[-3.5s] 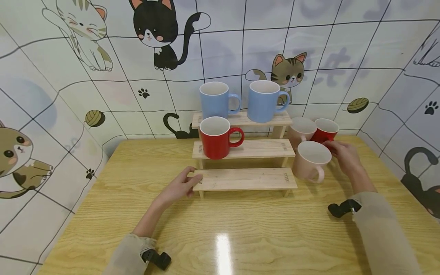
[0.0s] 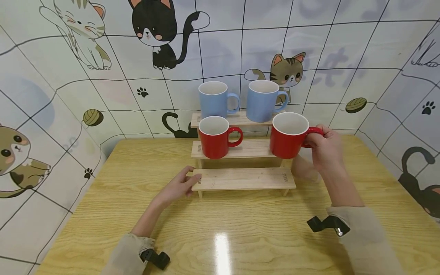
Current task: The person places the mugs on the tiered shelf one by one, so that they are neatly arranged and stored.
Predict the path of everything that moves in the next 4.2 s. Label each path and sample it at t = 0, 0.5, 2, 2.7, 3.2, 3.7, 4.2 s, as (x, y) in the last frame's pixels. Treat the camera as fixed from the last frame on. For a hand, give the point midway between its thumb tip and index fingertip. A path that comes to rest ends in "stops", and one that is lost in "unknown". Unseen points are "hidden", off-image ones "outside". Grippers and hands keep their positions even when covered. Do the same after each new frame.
red mug: (289, 135) (271, 136) (264, 136) stops
pale pink mug: (305, 164) (305, 164) (305, 164) (305, 164) (305, 164) (305, 164) (314, 160)
right hand: (312, 134) (292, 136) (286, 132) (310, 140) (329, 153) (329, 168) (317, 174)

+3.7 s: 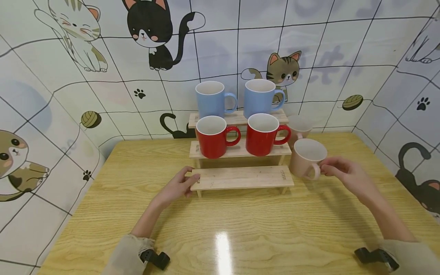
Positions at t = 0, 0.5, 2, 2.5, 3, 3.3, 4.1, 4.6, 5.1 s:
pale pink mug: (307, 158) (308, 158) hidden (319, 161) (292, 170) (272, 176) (233, 174) (218, 173) (214, 171)
right hand: (327, 165) (315, 171) unknown

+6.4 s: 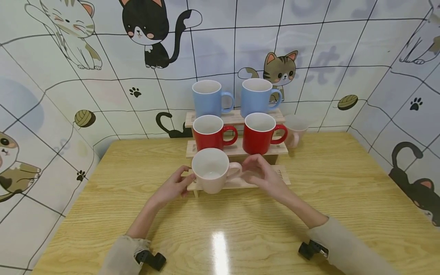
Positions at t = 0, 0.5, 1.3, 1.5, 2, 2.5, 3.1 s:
right hand: (248, 170) (270, 169) (308, 150) (308, 146) (298, 139) (295, 137) (311, 137)

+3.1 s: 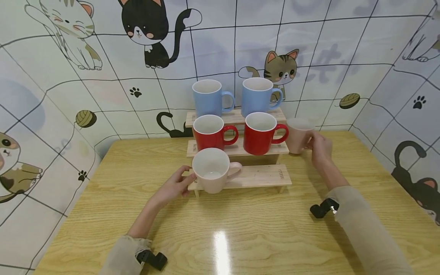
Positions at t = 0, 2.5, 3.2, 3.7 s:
pale pink mug: (298, 135) (286, 166) (267, 168) hidden
right hand: (313, 137) (313, 166) (293, 169) unknown

